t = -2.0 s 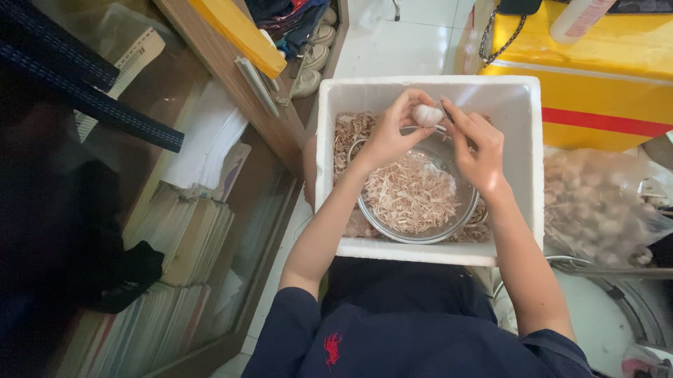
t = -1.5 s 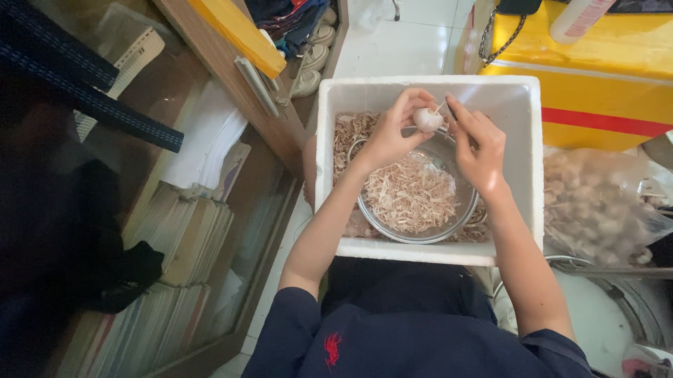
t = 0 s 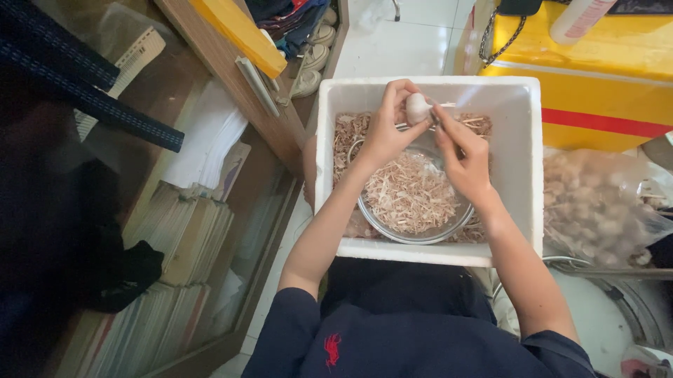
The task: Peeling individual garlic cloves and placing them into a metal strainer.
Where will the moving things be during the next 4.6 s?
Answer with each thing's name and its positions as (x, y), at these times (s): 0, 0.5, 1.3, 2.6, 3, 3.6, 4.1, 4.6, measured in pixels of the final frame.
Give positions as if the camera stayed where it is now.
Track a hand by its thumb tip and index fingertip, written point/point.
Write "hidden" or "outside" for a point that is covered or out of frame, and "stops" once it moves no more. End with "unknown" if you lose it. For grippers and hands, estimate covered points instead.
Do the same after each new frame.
small paring knife: (434, 117) (430, 120) (442, 117) (450, 116) (433, 125) stops
left hand: (432, 121)/(416, 89) (429, 122)/(422, 91) (435, 125)/(422, 93) (409, 119)/(423, 91) (414, 119)/(429, 91) stops
right hand: (439, 130)/(435, 107) (435, 132)/(428, 112) (446, 126)/(438, 106) (453, 124)/(454, 99) (436, 132)/(432, 109) stops

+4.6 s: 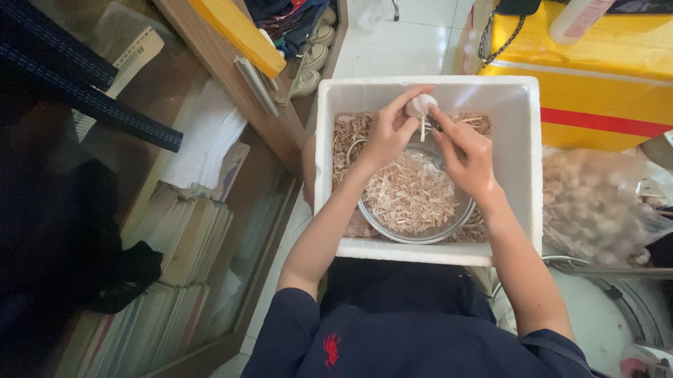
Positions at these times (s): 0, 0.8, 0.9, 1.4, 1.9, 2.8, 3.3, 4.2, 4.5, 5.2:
small paring knife: (433, 123) (440, 117) (438, 118) (434, 121) (434, 122) (434, 121) (432, 125) (441, 121) (447, 114) (455, 110)
left hand: (414, 121)/(431, 89) (408, 116)/(425, 84) (408, 116)/(427, 84) (408, 112)/(428, 84) (420, 101)/(433, 83) (422, 106)/(435, 91) (423, 106)/(435, 91) (427, 111)/(428, 96) (429, 110)/(429, 99) (426, 106)/(430, 91)
right hand: (437, 130)/(431, 107) (443, 130)/(440, 105) (442, 130)/(438, 105) (439, 132)/(435, 106) (439, 132)/(437, 106) (437, 131)/(432, 110) (436, 134)/(432, 111) (445, 127)/(438, 109) (452, 123)/(445, 103) (458, 118)/(454, 95)

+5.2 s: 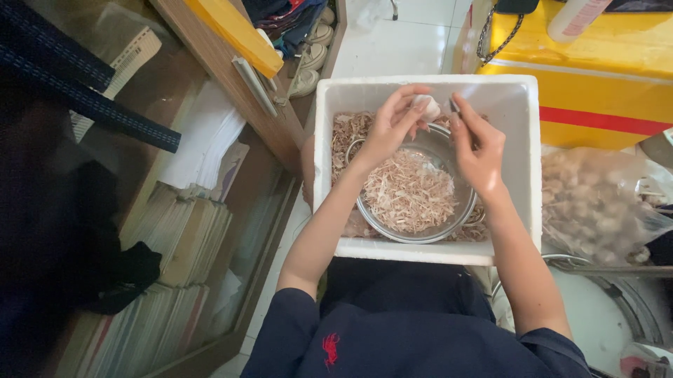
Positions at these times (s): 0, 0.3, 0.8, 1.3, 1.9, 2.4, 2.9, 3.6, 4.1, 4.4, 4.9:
white garlic bulb with stem: (426, 108) (423, 106) (424, 102) (415, 109) (413, 114) (417, 118) (421, 105) (421, 106) (424, 108) stops
small paring knife: (454, 108) (438, 119) (437, 117) (430, 127) (430, 126) (434, 126) (437, 118) stops
left hand: (425, 104)/(429, 89) (421, 101)/(422, 88) (423, 104)/(417, 71) (414, 96)/(419, 91) (423, 108)/(422, 103) (425, 106)/(425, 106) (423, 100)/(417, 84) (426, 104)/(423, 87) stops
right hand: (458, 116)/(453, 93) (439, 129)/(438, 103) (441, 131)/(440, 103) (432, 135)/(428, 111) (433, 136)/(426, 116) (441, 130)/(431, 111) stops

